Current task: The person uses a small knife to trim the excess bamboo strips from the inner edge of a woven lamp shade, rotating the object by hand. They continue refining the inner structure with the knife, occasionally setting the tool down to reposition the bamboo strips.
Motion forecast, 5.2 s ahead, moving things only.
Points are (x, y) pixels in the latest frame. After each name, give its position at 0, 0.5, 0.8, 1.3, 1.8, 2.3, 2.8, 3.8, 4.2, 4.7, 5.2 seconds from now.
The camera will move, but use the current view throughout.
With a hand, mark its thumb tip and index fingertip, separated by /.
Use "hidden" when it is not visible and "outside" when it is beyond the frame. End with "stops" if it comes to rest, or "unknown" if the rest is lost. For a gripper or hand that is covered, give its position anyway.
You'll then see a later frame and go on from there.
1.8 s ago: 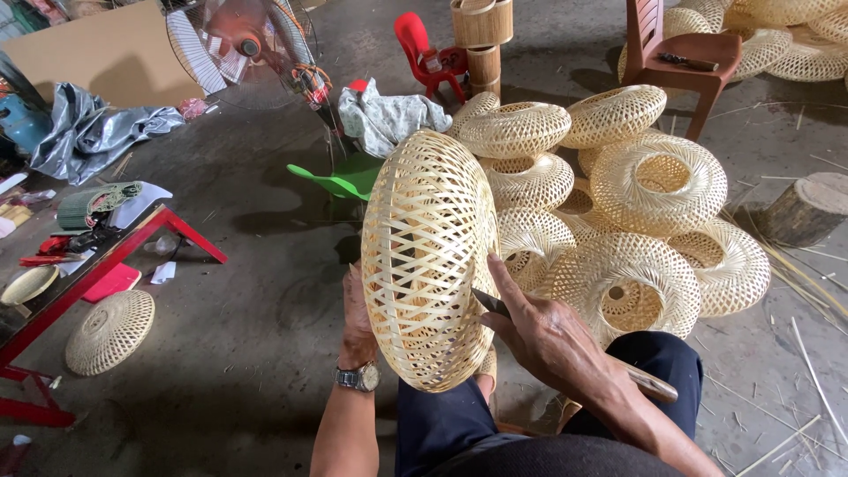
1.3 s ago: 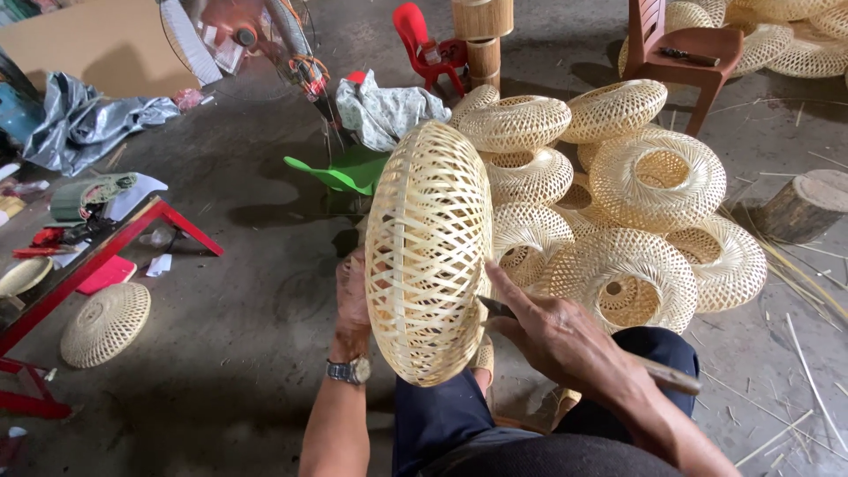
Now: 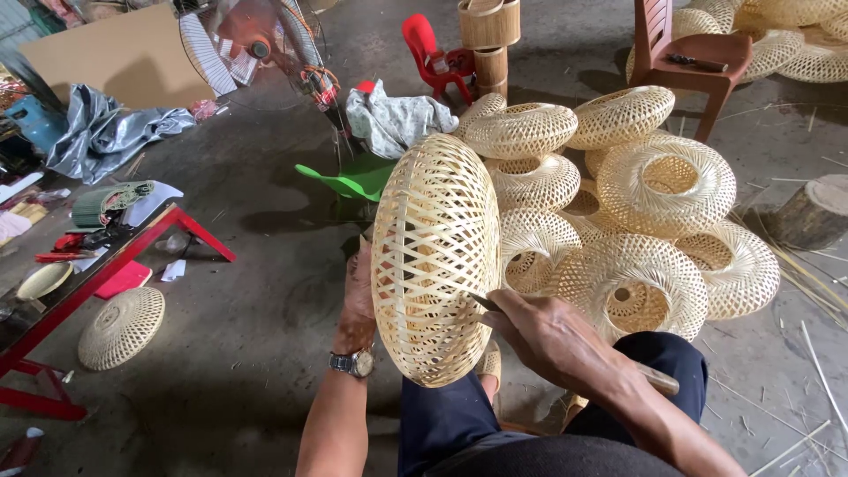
woven bamboo lamp shade: (436, 260) (438, 260) (442, 266) (451, 283) (453, 286) (443, 277) (443, 274) (442, 267) (469, 247) (473, 224) (470, 225)
wooden-handled knife: (574, 342) (581, 336) (590, 326) (586, 326) (585, 323) (568, 338) (563, 351) (570, 364) (572, 368) (584, 327) (582, 327)
left hand: (364, 244)/(392, 237) (368, 242)/(399, 233) (378, 243)/(405, 243) (402, 227)/(427, 238) (405, 230)/(423, 238) (391, 221)/(420, 237) (387, 222)/(416, 236) (380, 226)/(412, 232) (412, 241)/(426, 237) (444, 263)/(429, 231) (445, 265)/(429, 230)
right hand: (488, 321)/(495, 311) (488, 327)/(488, 314) (498, 326)/(485, 322) (504, 339)/(502, 338) (501, 343)/(493, 337) (497, 319)/(492, 299) (494, 326)/(494, 314) (563, 311)/(538, 309) (569, 332)/(550, 328) (580, 269)/(565, 247) (565, 275)/(556, 238)

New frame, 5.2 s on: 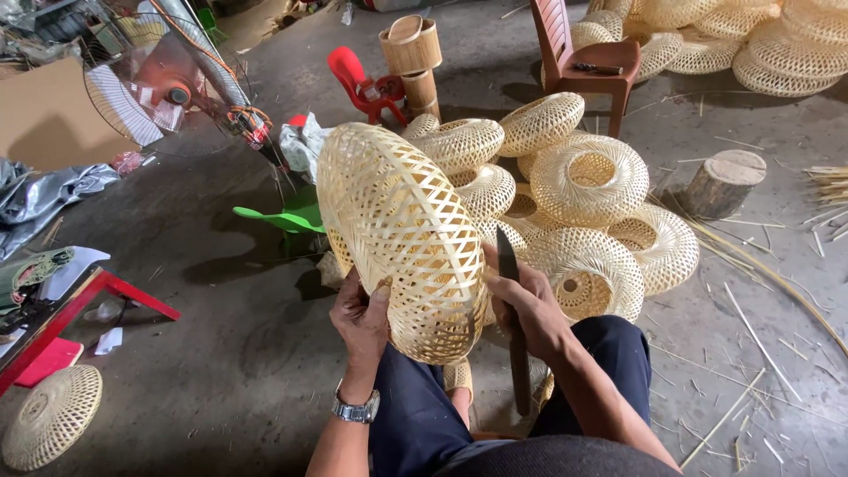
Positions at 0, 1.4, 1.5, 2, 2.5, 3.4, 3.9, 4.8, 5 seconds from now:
woven bamboo lamp shade: (401, 244) (386, 247) (378, 262) (355, 283) (354, 290) (376, 304) stops
wooden-handled knife: (515, 322) (504, 329) (498, 336) (486, 351) (488, 338) (526, 357) (519, 359) (512, 346) (512, 344)
left hand: (385, 286)/(365, 255) (383, 283)/(383, 268) (383, 282)/(379, 296) (385, 297)/(376, 316) (416, 331)/(411, 322) (420, 338)/(426, 330) (434, 346)/(422, 323) (430, 347)/(419, 316) (427, 348)/(423, 314)
right hand: (491, 277)/(482, 245) (481, 294)/(477, 286) (475, 301)/(473, 298) (466, 313)/(464, 318) (448, 330)/(455, 294) (481, 330)/(478, 294) (460, 362)/(450, 310) (449, 352)/(432, 306) (453, 344)/(429, 311)

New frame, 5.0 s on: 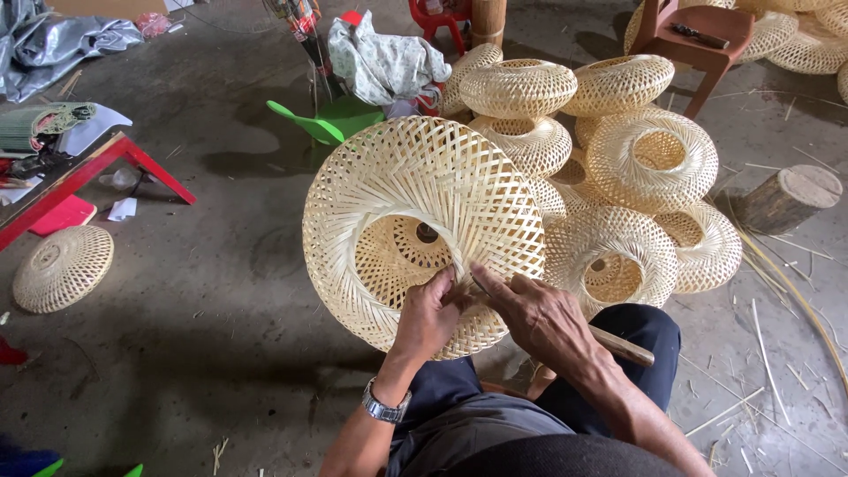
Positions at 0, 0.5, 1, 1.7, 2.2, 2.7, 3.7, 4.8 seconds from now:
woven bamboo lamp shade: (423, 238) (425, 239) (422, 237) (420, 241) (410, 231) (414, 236) (404, 244) (414, 255)
wooden-handled knife: (562, 317) (568, 301) (563, 315) (580, 309) (576, 304) (563, 301) (554, 323) (588, 313)
left hand: (467, 299)/(470, 263) (478, 301)/(471, 264) (464, 302)/(471, 275) (469, 304)/(464, 269) (458, 300)/(463, 276) (453, 310)/(463, 286) (444, 285)/(435, 296) (468, 274)/(445, 268)
right hand: (495, 302)/(479, 261) (522, 271)/(512, 241) (506, 299)/(512, 237) (535, 269)/(519, 240) (501, 291)/(501, 237) (502, 288)/(479, 252) (506, 292)/(518, 261) (518, 301)/(487, 265)

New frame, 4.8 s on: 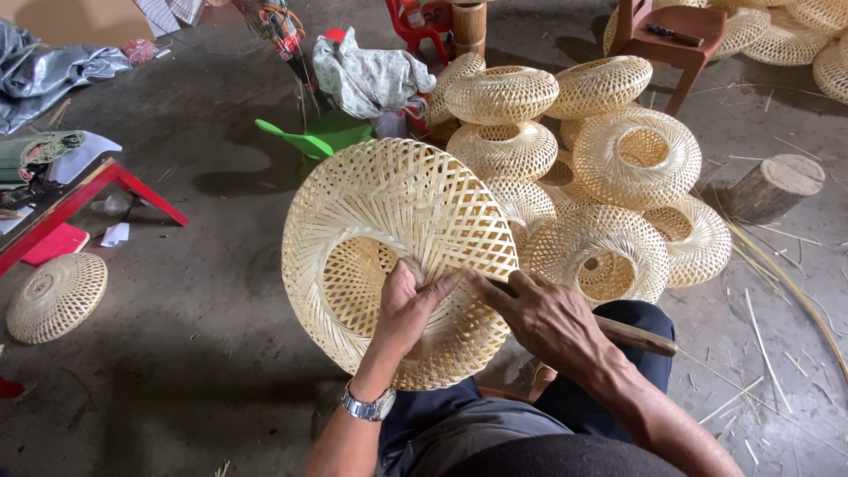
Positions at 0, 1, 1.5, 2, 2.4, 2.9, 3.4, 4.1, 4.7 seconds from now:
woven bamboo lamp shade: (400, 264) (405, 265) (409, 264) (411, 261) (421, 268) (435, 268) (428, 253) (436, 275) (418, 237)
wooden-handled knife: (572, 311) (563, 320) (576, 331) (602, 307) (599, 300) (601, 310) (595, 314) (620, 285) (608, 291)
left hand: (454, 279)/(431, 275) (458, 279)/(443, 264) (465, 284)/(452, 264) (462, 286)/(451, 269) (461, 293)/(455, 267) (459, 291)/(458, 266) (459, 284)/(457, 253) (449, 279)/(456, 257) (454, 272)/(445, 245)
right hand: (504, 304)/(471, 270) (514, 315)/(491, 277) (525, 318)/(509, 282) (528, 301)/(509, 256) (545, 303)/(504, 277) (550, 296)/(541, 260) (551, 298)/(558, 234) (553, 287)/(512, 263) (556, 273)/(557, 249)

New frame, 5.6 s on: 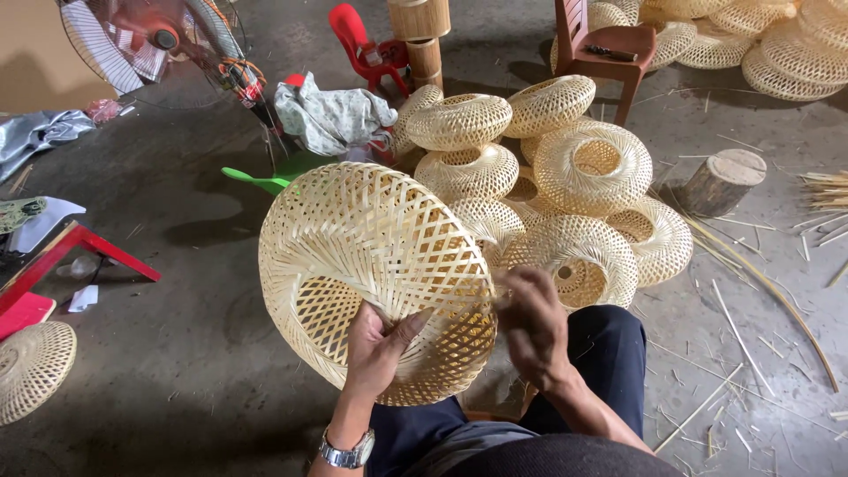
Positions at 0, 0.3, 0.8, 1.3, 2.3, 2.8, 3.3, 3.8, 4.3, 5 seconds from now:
woven bamboo lamp shade: (378, 284) (376, 282) (363, 295) (359, 299) (373, 314) (375, 313) (375, 316) (378, 316) (376, 318) (372, 323)
wooden-handled knife: (527, 339) (527, 339) (520, 347) (536, 379) (535, 346) stops
left hand: (421, 320)/(407, 287) (429, 330)/(417, 300) (430, 334)/(414, 296) (414, 329)/(405, 310) (396, 334)/(400, 323) (404, 303)/(418, 296) (415, 312)/(417, 313) (398, 296)/(406, 283) (393, 310)/(397, 298) (396, 315)/(397, 333)
right hand: (499, 304)/(496, 276) (482, 287)/(478, 276) (466, 302)/(470, 295) (522, 312)/(505, 290) (478, 347)/(488, 267) (479, 340)/(488, 270) (478, 343)/(486, 273) (481, 338)/(489, 277) stops

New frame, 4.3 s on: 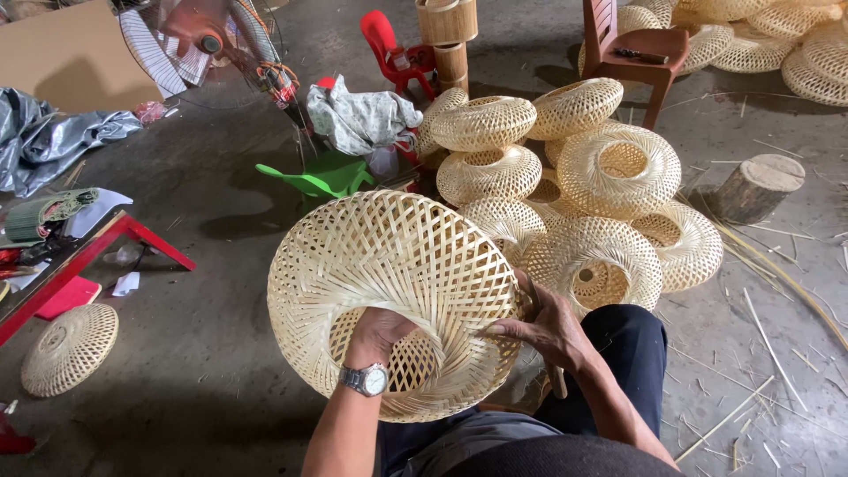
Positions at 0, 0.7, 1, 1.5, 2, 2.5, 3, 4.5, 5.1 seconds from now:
woven bamboo lamp shade: (395, 306) (391, 312) (397, 307) (394, 308) (396, 313) (400, 305) (407, 302) (386, 299) (366, 287)
wooden-handled knife: (547, 338) (546, 338) (547, 339) (546, 337) (546, 342) (549, 344) (576, 344) (550, 323) (576, 322)
left hand: (411, 301)/(416, 290) (414, 307)/(415, 324) (423, 292)/(426, 298) (427, 293)/(440, 288) (432, 316)/(437, 314) (421, 329)/(420, 335) (435, 291)/(419, 283) (438, 307)/(400, 271) (429, 312)/(392, 268)
right hand: (497, 327)/(507, 269) (495, 332)/(503, 272) (495, 329)/(503, 271) (495, 329)/(503, 271) (495, 332)/(502, 278) (497, 329)/(506, 274) (550, 303)/(555, 263) (492, 314)/(470, 281) (494, 307)/(492, 250)

